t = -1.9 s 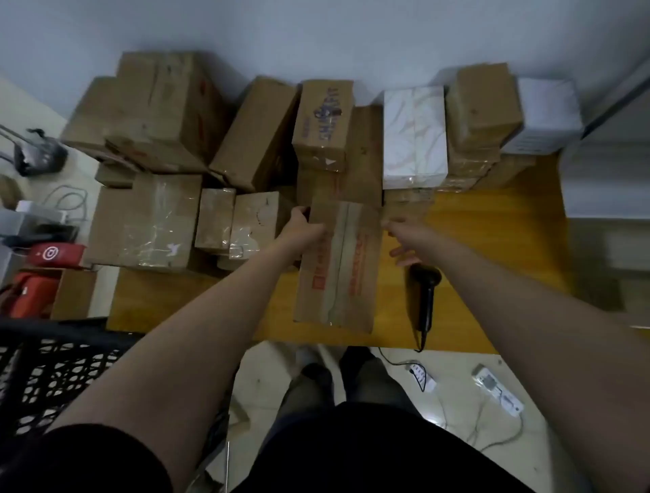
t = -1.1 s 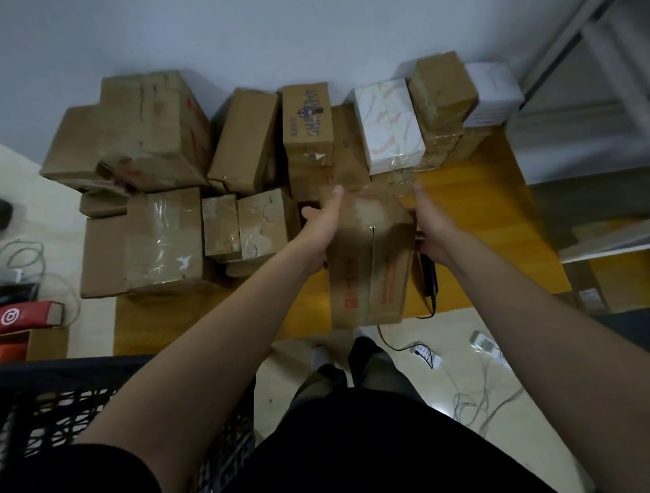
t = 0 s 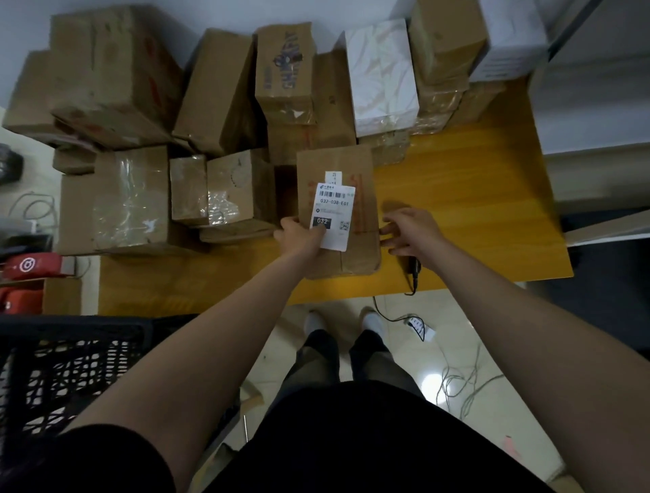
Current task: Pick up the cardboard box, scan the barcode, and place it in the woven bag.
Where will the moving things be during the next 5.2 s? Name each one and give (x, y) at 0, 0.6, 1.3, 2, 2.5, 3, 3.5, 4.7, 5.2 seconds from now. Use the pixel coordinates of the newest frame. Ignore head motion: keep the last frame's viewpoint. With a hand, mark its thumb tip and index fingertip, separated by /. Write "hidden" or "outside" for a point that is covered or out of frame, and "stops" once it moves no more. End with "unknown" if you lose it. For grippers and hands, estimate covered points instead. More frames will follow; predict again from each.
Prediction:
cardboard box with red print: (338, 210) (341, 209) (357, 222) (362, 223) (369, 217) (369, 217) (369, 225) outside outside
black barcode scanner: (413, 265) (414, 236) (393, 203) (477, 230) (481, 234) (460, 232) (463, 224) stops
left hand: (323, 225)/(296, 223) (320, 203)/(295, 223) (340, 226)/(336, 236) (357, 230)/(346, 218) (373, 235)/(342, 221) (375, 236)/(340, 221) (368, 246)/(334, 229) outside outside
right hand: (385, 216)/(382, 220) (413, 240)/(408, 238) (371, 206)/(376, 210) (460, 233)/(462, 234) (478, 241)/(476, 237) (471, 225)/(486, 211) (410, 213)/(391, 224) outside outside

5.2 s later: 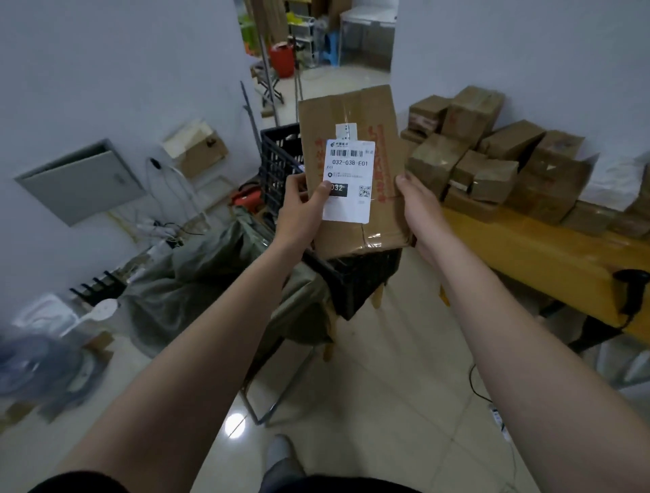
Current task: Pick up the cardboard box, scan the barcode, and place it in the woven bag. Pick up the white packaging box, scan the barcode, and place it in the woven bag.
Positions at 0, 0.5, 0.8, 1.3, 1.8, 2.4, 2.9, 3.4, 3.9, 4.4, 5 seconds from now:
cardboard box with red print: (354, 172) (202, 227) (194, 278) (201, 269) (207, 263) (204, 257) (210, 264) (227, 252) (229, 256) (203, 240) hidden
green woven bag: (218, 290) (218, 290) (218, 290) (218, 290) (218, 290) (218, 290) (203, 257) (206, 260) (219, 271) (216, 276) (230, 276)
left hand: (326, 180)/(314, 178) (166, 221)/(164, 224) (159, 247)/(164, 265) (184, 241)/(198, 256) (207, 245)/(209, 251) (205, 272)/(207, 273) (191, 249)/(191, 250) (189, 246)/(189, 248) (190, 247)/(189, 247) (192, 233)/(201, 222) (308, 263)/(314, 260)
right hand: (400, 177)/(393, 170) (231, 210)/(225, 211) (221, 237)/(223, 251) (234, 252)/(227, 259) (233, 259)/(232, 263) (227, 280)/(231, 283) (211, 277)/(215, 277) (222, 266)/(223, 261) (227, 265)/(229, 267) (231, 259)/(230, 257) (335, 266)/(334, 271)

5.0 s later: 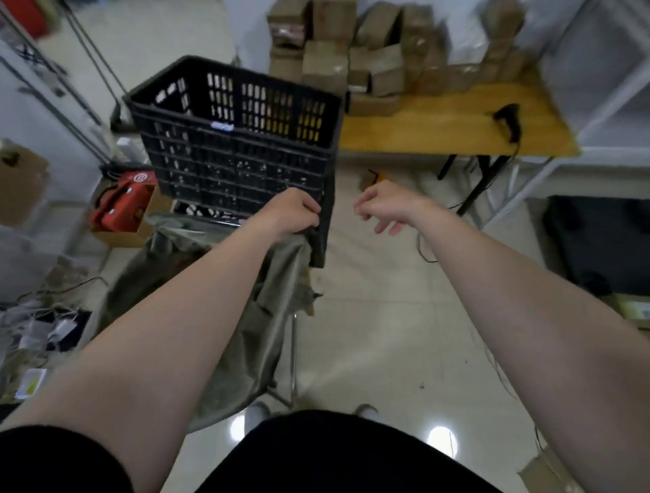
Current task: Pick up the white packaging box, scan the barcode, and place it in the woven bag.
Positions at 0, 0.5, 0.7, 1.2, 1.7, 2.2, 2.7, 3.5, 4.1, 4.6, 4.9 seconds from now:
black barcode scanner: (510, 121) (510, 121) (510, 121) (510, 121) (510, 121) (510, 121) (510, 121) (512, 119) (513, 117) (510, 82) (494, 57)
white marbled packaging box: (466, 41) (466, 41) (466, 41) (466, 41) (466, 41) (465, 35) (463, 35) (461, 50) (467, 85) (459, 87) (453, 65)
left hand: (318, 222)/(323, 216) (441, 152)/(448, 149) (444, 128)/(447, 129) (442, 58)/(444, 61) (462, 21)/(454, 21) (468, 34)/(456, 38) (464, 36)/(452, 45) (469, 37)/(456, 46) (481, 77)/(464, 84) (471, 78)/(452, 85) (465, 56)/(452, 64)
right hand: (354, 209)/(354, 214) (486, 153)/(477, 158) (478, 132)/(473, 137) (472, 54)/(469, 60) (489, 20)/(486, 32) (483, 34)/(486, 42) (475, 20)/(480, 32) (492, 39)/(485, 39) (513, 108)/(517, 116) (501, 83)/(502, 82) (485, 61)/(480, 61)

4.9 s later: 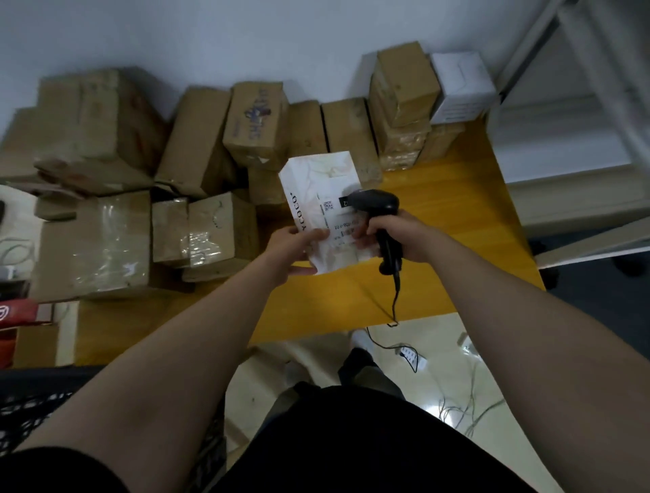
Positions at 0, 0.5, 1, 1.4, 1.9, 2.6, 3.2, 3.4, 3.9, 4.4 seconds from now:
black barcode scanner: (382, 225) (333, 184) (326, 148) (337, 164) (340, 166) (428, 226) (432, 245) (433, 252) (437, 239) (437, 239)
white marbled packaging box: (327, 211) (237, 172) (222, 132) (226, 126) (226, 123) (330, 201) (372, 226) (371, 229) (346, 266) (317, 377)
left hand: (329, 235)/(316, 234) (243, 215)/(223, 204) (230, 183)/(217, 171) (233, 177)/(218, 169) (237, 175)/(221, 165) (321, 229)/(307, 221) (366, 245)/(356, 238) (365, 248)/(355, 241) (331, 294)/(321, 287) (288, 455)/(279, 417)
right hand: (367, 235)/(360, 234) (301, 195)/(307, 199) (276, 160)/(294, 176) (289, 180)/(312, 197) (294, 183)/(316, 201) (409, 224)/(417, 224) (431, 240)/(433, 241) (436, 246)/(440, 244) (391, 256)/(394, 260) (362, 401)/(359, 397)

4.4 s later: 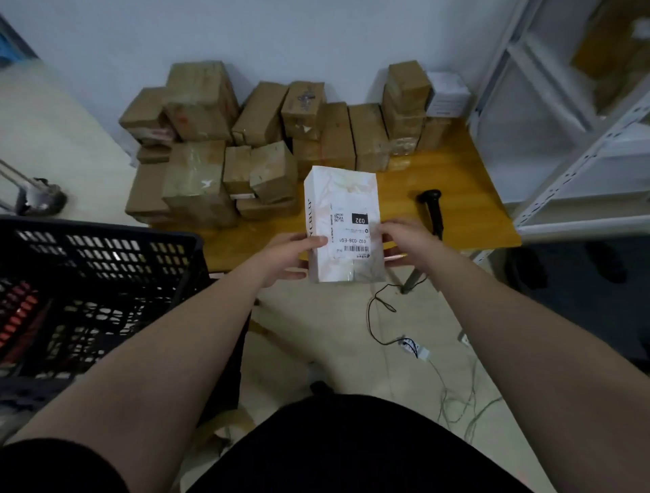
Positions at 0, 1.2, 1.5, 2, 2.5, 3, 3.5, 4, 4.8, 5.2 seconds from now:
white marbled packaging box: (344, 224) outside outside outside outside outside outside outside outside outside
left hand: (327, 239)/(318, 237) outside outside outside outside outside outside outside outside outside
right hand: (376, 229)/(373, 233) outside outside outside outside outside outside outside outside outside

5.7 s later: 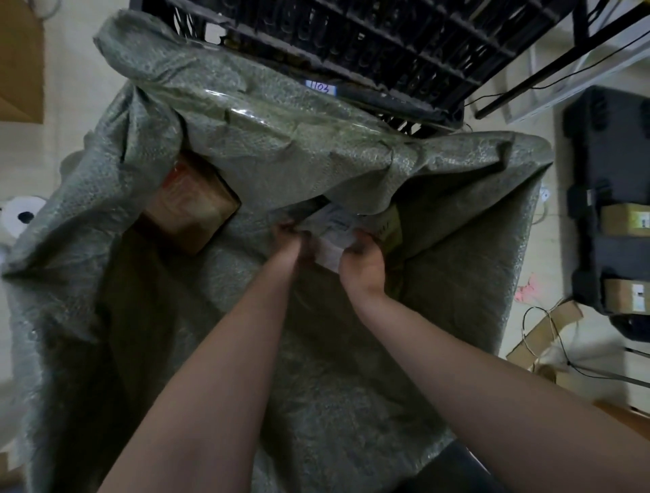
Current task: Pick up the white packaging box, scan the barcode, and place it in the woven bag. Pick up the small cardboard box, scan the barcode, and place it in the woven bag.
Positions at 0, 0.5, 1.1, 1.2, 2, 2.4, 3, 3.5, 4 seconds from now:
white marbled packaging box: (345, 234) (362, 238) (361, 239) (359, 240) (388, 268) (388, 268) hidden hidden hidden
left hand: (306, 236)/(300, 231) (329, 255)/(334, 265) (313, 259)/(315, 261) (294, 257)/(295, 258) (607, 198)/(574, 198) outside outside outside outside
right hand: (353, 247)/(354, 231) (349, 267)/(358, 255) (349, 241)/(352, 248) (348, 248)/(349, 250) outside/(613, 201) outside outside outside outside

